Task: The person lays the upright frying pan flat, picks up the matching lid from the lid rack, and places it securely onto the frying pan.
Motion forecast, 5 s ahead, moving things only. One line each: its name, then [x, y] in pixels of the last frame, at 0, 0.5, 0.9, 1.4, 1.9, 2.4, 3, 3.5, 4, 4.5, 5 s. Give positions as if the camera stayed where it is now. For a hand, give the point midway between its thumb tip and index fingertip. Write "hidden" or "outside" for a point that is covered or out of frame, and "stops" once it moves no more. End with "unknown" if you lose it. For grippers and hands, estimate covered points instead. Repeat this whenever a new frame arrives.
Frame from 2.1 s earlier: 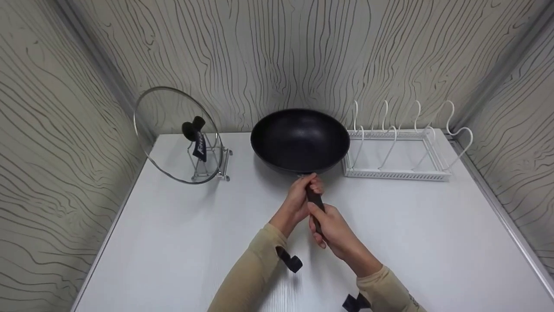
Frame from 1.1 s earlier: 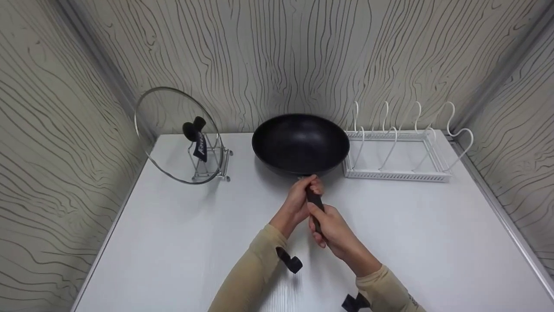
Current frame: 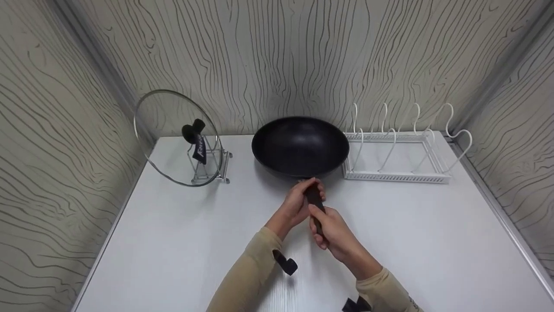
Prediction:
left hand: [323, 188] [321, 192] [321, 197] [320, 199] [319, 200] [320, 201] stops
right hand: [318, 222] [318, 222] [319, 224] [318, 225] [317, 227] [318, 229] [320, 230] [321, 231] [322, 232] [325, 231] [332, 228]

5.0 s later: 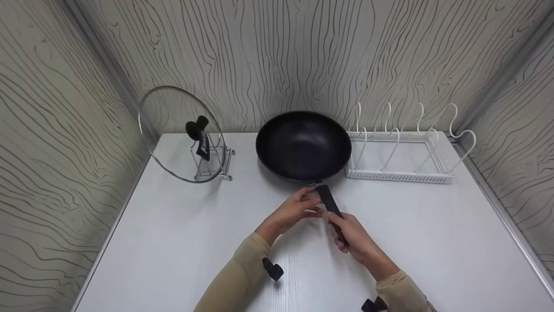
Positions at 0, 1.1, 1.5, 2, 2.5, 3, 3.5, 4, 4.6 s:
left hand: [325, 202] [332, 200] [336, 202] [336, 203] [315, 160] [278, 129] [235, 125] [224, 134] [217, 138]
right hand: [334, 226] [348, 219] stops

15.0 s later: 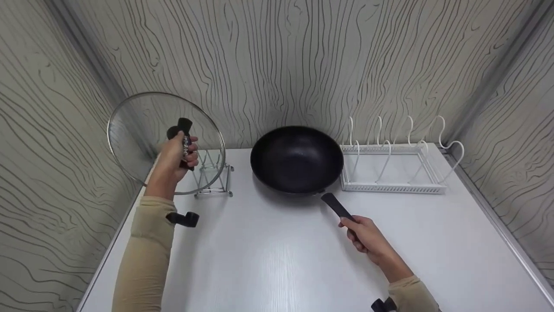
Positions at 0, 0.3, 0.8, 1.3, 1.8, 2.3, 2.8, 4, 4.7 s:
glass lid with black handle: [166, 143] [169, 145] [175, 146] [185, 146] [193, 145] [199, 146] [205, 146] [219, 150] [224, 148]
left hand: [197, 143] [199, 145] [205, 146] [213, 146] [221, 147] [227, 146] [232, 145] [242, 145] [248, 143]

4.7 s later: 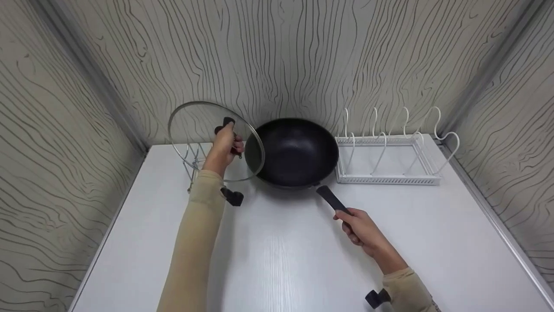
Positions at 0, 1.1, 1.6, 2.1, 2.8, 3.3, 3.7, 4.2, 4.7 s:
glass lid with black handle: [216, 141] [226, 143] [230, 143] [231, 144] [235, 144] [237, 144] [241, 145] stops
left hand: [241, 136] [250, 137] [254, 138] [257, 138] [260, 139] [263, 140] [266, 140] stops

